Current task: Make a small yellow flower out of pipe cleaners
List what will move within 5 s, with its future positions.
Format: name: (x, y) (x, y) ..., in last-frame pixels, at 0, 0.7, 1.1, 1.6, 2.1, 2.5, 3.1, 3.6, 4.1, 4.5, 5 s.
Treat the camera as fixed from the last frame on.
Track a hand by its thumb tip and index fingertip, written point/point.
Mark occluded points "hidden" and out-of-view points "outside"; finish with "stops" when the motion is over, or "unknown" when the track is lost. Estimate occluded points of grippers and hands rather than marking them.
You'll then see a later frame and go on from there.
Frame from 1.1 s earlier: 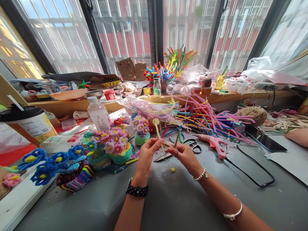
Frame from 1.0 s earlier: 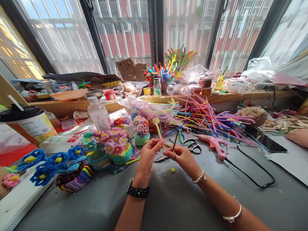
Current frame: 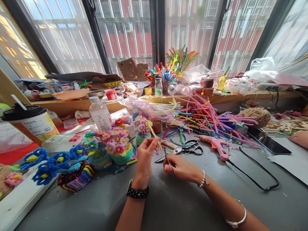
right hand: (165, 167)/(168, 171) (164, 168)/(168, 172) (162, 168)/(172, 172) (161, 167)/(173, 173) (165, 164)/(170, 174) (167, 163)/(170, 175) (164, 171)/(178, 171) (168, 170)/(175, 173) (168, 171)/(175, 176) stops

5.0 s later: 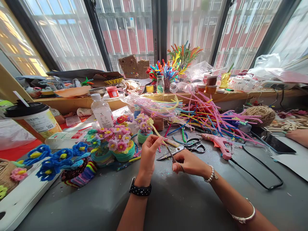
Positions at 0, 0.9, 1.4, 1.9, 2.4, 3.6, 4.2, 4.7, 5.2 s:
right hand: (172, 168)/(179, 174) (172, 169)/(179, 174) (168, 167)/(179, 172) (166, 170)/(180, 170) (172, 165)/(176, 173) (166, 168)/(178, 170) (168, 169)/(177, 172) (165, 167)/(178, 170) (165, 166)/(176, 170)

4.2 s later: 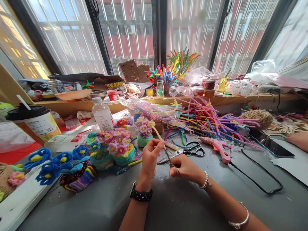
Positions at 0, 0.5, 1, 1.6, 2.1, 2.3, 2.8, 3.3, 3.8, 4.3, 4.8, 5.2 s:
yellow pipe cleaner flower with stem: (157, 134) (154, 134) (155, 134) (151, 134) (152, 134) (150, 134) (149, 134) (152, 135) (150, 135) (151, 134) (153, 134) (150, 134)
left hand: (164, 143)/(162, 146) (160, 141)/(159, 144) (161, 141)/(160, 144) (158, 140)/(157, 143) (159, 141)/(158, 144) (158, 141)/(157, 144) (157, 140)/(156, 143) (160, 141)/(158, 145) (157, 140)/(155, 145) (160, 141)/(157, 144) (160, 141)/(158, 145) (157, 140)/(156, 143)
right hand: (168, 172)/(177, 176) (165, 171)/(178, 174) (165, 170)/(176, 174) (168, 170)/(175, 174) (167, 171)/(177, 173) (167, 171)/(177, 173) (166, 171)/(177, 173) (165, 171)/(178, 172) (167, 170)/(178, 173) (167, 172)/(178, 173) (166, 173)/(179, 172) (165, 166)/(178, 171)

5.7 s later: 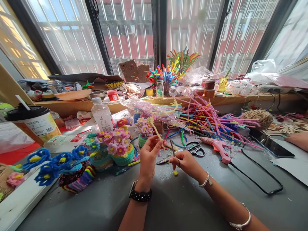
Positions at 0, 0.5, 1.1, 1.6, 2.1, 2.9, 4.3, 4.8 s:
yellow pipe cleaner flower with stem: (157, 133) (160, 133) (166, 135) (165, 137) (161, 135) (163, 131) (159, 132) (156, 131)
small metal scissors: (174, 153) (174, 152) (180, 163) (179, 163) (179, 147) (177, 146) (173, 164) (175, 161)
left hand: (162, 142)/(159, 137) (168, 145)/(167, 143) (173, 153)/(170, 154) (170, 153)/(167, 154) (168, 146)/(168, 146) (169, 145)/(168, 145) (163, 142)/(163, 141) (162, 142)/(161, 141)
right hand: (167, 159)/(174, 171) (173, 161)/(174, 175) (184, 164)/(186, 182) (187, 161)/(188, 179) (179, 152)/(183, 163) (168, 154)/(172, 162) (172, 178)/(182, 173) (172, 177)/(183, 171)

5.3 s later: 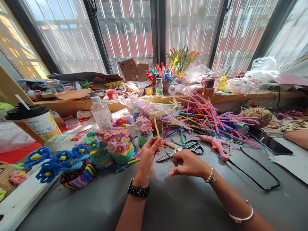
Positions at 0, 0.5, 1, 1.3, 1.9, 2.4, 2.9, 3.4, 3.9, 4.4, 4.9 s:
yellow pipe cleaner flower with stem: (157, 130) (155, 131) (149, 129) (153, 129) (152, 131) (149, 130) (147, 139) (168, 152) (167, 166) (163, 167) (163, 165)
small metal scissors: (172, 160) (172, 160) (170, 157) (168, 157) (169, 157) (171, 155) (181, 141) (182, 139) (175, 148) stops
left hand: (162, 140)/(161, 140) (160, 139)/(158, 138) (157, 138)/(155, 138) (159, 139)/(158, 139) (157, 139)/(157, 138) (155, 137)/(154, 137) (163, 139)/(164, 137) (168, 143)/(171, 135) (170, 145)/(164, 135) (170, 145)/(167, 139) (170, 144)/(166, 143)
right hand: (167, 176)/(181, 169) (166, 172)/(181, 167) (165, 169)/(180, 166) (164, 173)/(176, 168) (162, 169)/(178, 166) (163, 164)/(179, 164) (173, 146)/(179, 155) (175, 143)/(178, 154) (175, 153)/(171, 160) (176, 155)/(172, 164) (169, 156)/(179, 162)

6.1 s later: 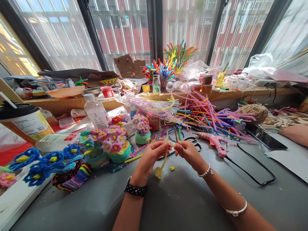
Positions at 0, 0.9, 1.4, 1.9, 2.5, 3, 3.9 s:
yellow pipe cleaner flower with stem: (164, 159) (159, 158) (163, 157) (174, 150) (174, 154) (167, 146) (176, 153)
small metal scissors: (177, 139) (171, 148) (173, 144) (178, 136) (180, 138) (180, 140) (188, 135)
left hand: (168, 144)/(171, 146) (163, 142)/(165, 151) (168, 144)/(170, 149) (176, 155)/(175, 159) (177, 156)/(175, 165) (170, 150)/(169, 161) (178, 157)/(176, 169)
right hand: (174, 144)/(177, 156) (170, 155)/(169, 163) (167, 150)/(172, 158) (174, 140)/(178, 153) (173, 144)/(185, 151) (175, 144)/(177, 152) (178, 138)/(180, 141)

